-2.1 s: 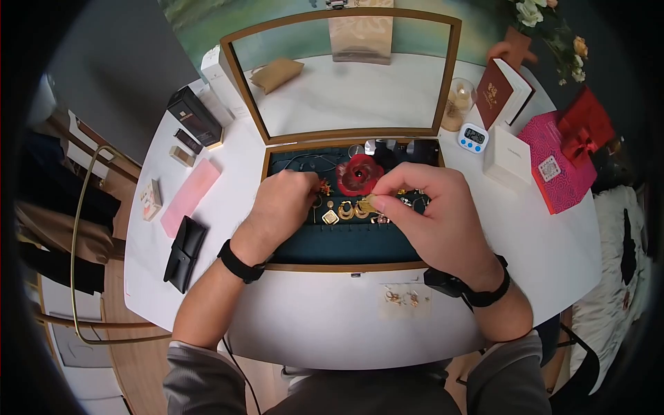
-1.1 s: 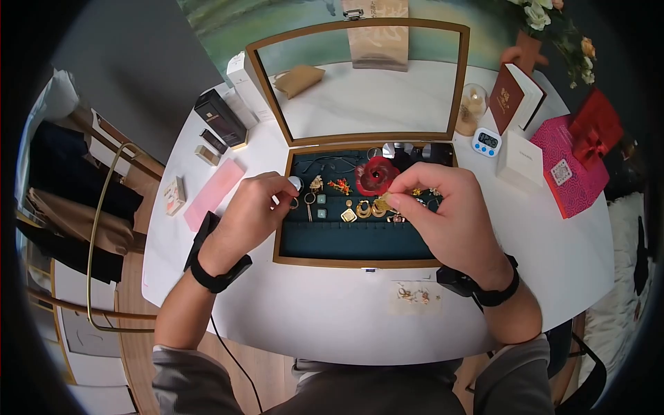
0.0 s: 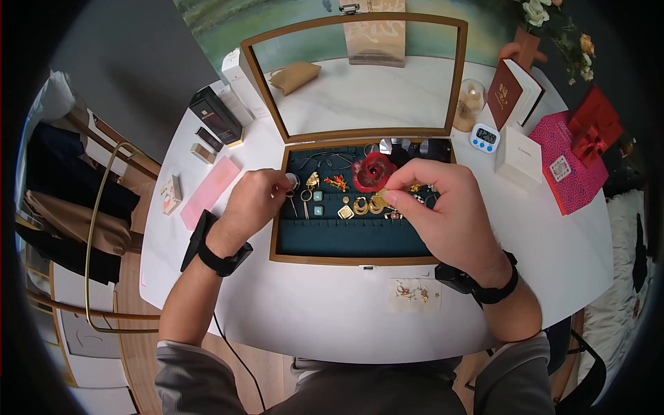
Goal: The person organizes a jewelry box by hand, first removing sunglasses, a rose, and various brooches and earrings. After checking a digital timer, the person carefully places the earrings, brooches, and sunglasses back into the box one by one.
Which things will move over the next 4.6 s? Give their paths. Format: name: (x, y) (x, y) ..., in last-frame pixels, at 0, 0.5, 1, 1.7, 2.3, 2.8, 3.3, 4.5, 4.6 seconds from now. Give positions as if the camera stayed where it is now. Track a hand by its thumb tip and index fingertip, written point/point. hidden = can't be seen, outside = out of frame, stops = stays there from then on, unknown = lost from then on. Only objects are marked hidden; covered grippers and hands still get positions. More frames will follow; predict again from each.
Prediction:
gold diamond-shaped drop earring: (379, 199) (377, 201) (376, 200) (376, 200) (377, 201) (357, 214) (338, 211) (334, 206) (334, 205)
left hand: (283, 190)/(288, 186) (289, 192)/(293, 187) (287, 189)/(287, 188) (286, 212)/(291, 203) (285, 211)/(289, 203) (300, 204)/(311, 197) (294, 208)/(305, 206) (294, 229)/(314, 222) (294, 230)/(317, 221)

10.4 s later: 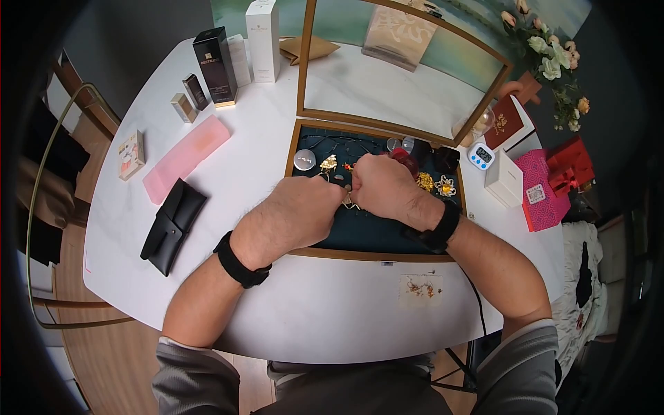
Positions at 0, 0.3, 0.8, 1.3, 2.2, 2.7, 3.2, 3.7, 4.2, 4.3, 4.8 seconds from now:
left hand: (316, 211)/(334, 202) (320, 210)/(333, 200) (321, 206)/(330, 198) (318, 203)/(328, 199) (310, 187)/(319, 179) (312, 193)/(322, 189) (316, 201)/(324, 202) (324, 207)/(336, 208) stops
right hand: (353, 199)/(363, 190) (352, 198)/(363, 188) (351, 197)/(361, 194) (346, 198)/(362, 195) (369, 167)/(373, 172) (350, 198)/(344, 192) (350, 194)/(348, 198) (358, 192)/(356, 190) (357, 198)/(351, 193) stops

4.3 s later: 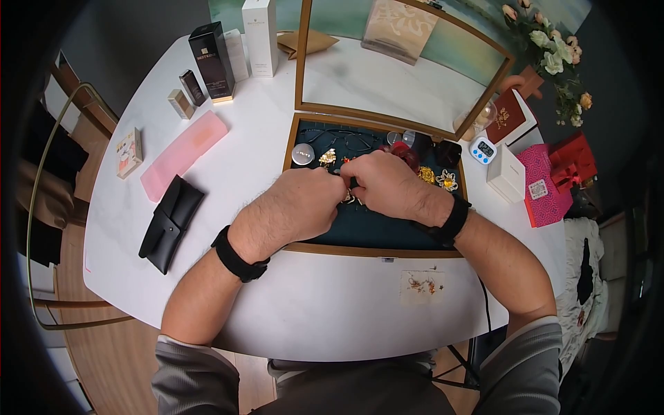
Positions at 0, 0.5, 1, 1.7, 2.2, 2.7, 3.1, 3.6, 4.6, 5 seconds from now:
teal square stud earring: (338, 172) (338, 172) (338, 172) (338, 172) hidden hidden hidden hidden (333, 150) (338, 150)
left hand: (323, 205)/(330, 205) (323, 206)/(331, 205) (310, 188)/(321, 185) (306, 188)/(316, 189) (308, 199)/(319, 201) (309, 196)/(321, 197) (308, 196)/(320, 196) (307, 196)/(317, 196) (328, 168)/(330, 149) (329, 154)/(335, 128)
right hand: (356, 193)/(351, 188) (355, 191)/(350, 193) (364, 170)/(360, 164) (349, 174)/(351, 178) (344, 175)/(343, 171) (346, 175)/(340, 173) (345, 176)/(340, 174) (340, 169)/(339, 171) (344, 144)/(341, 142) (343, 151)/(337, 144)

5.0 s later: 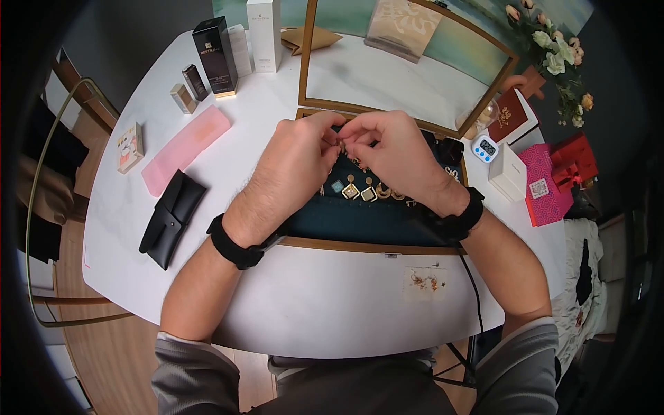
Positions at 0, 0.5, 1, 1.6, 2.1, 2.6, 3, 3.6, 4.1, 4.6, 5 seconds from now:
teal square stud earring: (342, 145) (345, 145) (345, 159) hidden hidden (338, 124) (343, 135) (349, 135) (343, 169) stops
left hand: (333, 149)/(340, 124) (335, 141)/(341, 128) (320, 149)/(330, 141) (301, 161)/(317, 158) (306, 151)/(313, 151) (333, 134)/(339, 118) (333, 136)/(334, 129) (338, 137)/(333, 144) (315, 160)/(320, 160) stops
right hand: (348, 147)/(342, 139) (347, 153)/(347, 141) (349, 164)/(348, 158) (344, 163)/(346, 158) (344, 158)/(347, 150) (346, 131)/(339, 122) (348, 132)/(338, 135) (347, 144)/(351, 129) (345, 174)/(344, 160) (345, 176)/(345, 166) (346, 169)/(347, 164)

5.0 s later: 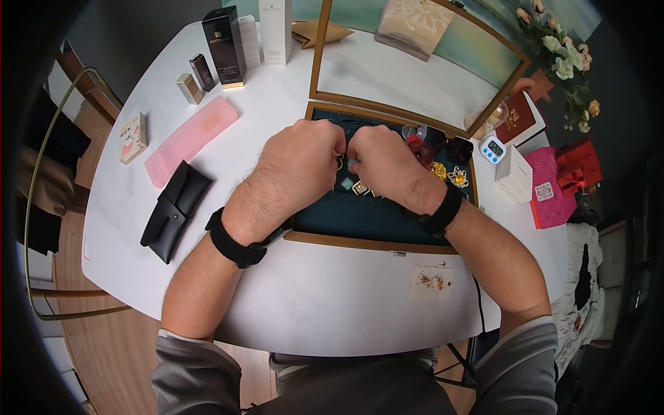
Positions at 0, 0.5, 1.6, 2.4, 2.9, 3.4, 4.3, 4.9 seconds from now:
teal square stud earring: (352, 163) hidden (351, 150) (355, 138) (360, 138) (353, 167) stops
left hand: (324, 151)/(332, 152) (325, 150)/(333, 154) (325, 147)/(336, 143) (344, 136)/(351, 126) (345, 137)/(349, 128) (325, 175)/(334, 177) (318, 179)/(335, 183) (317, 176)/(334, 181)
right hand: (357, 164)/(357, 160) (355, 166)/(355, 162) (357, 160)/(357, 150) (361, 145)/(353, 132) (358, 148)/(359, 137) (358, 172)/(354, 164) (357, 171)/(355, 171) (360, 169)/(355, 166)

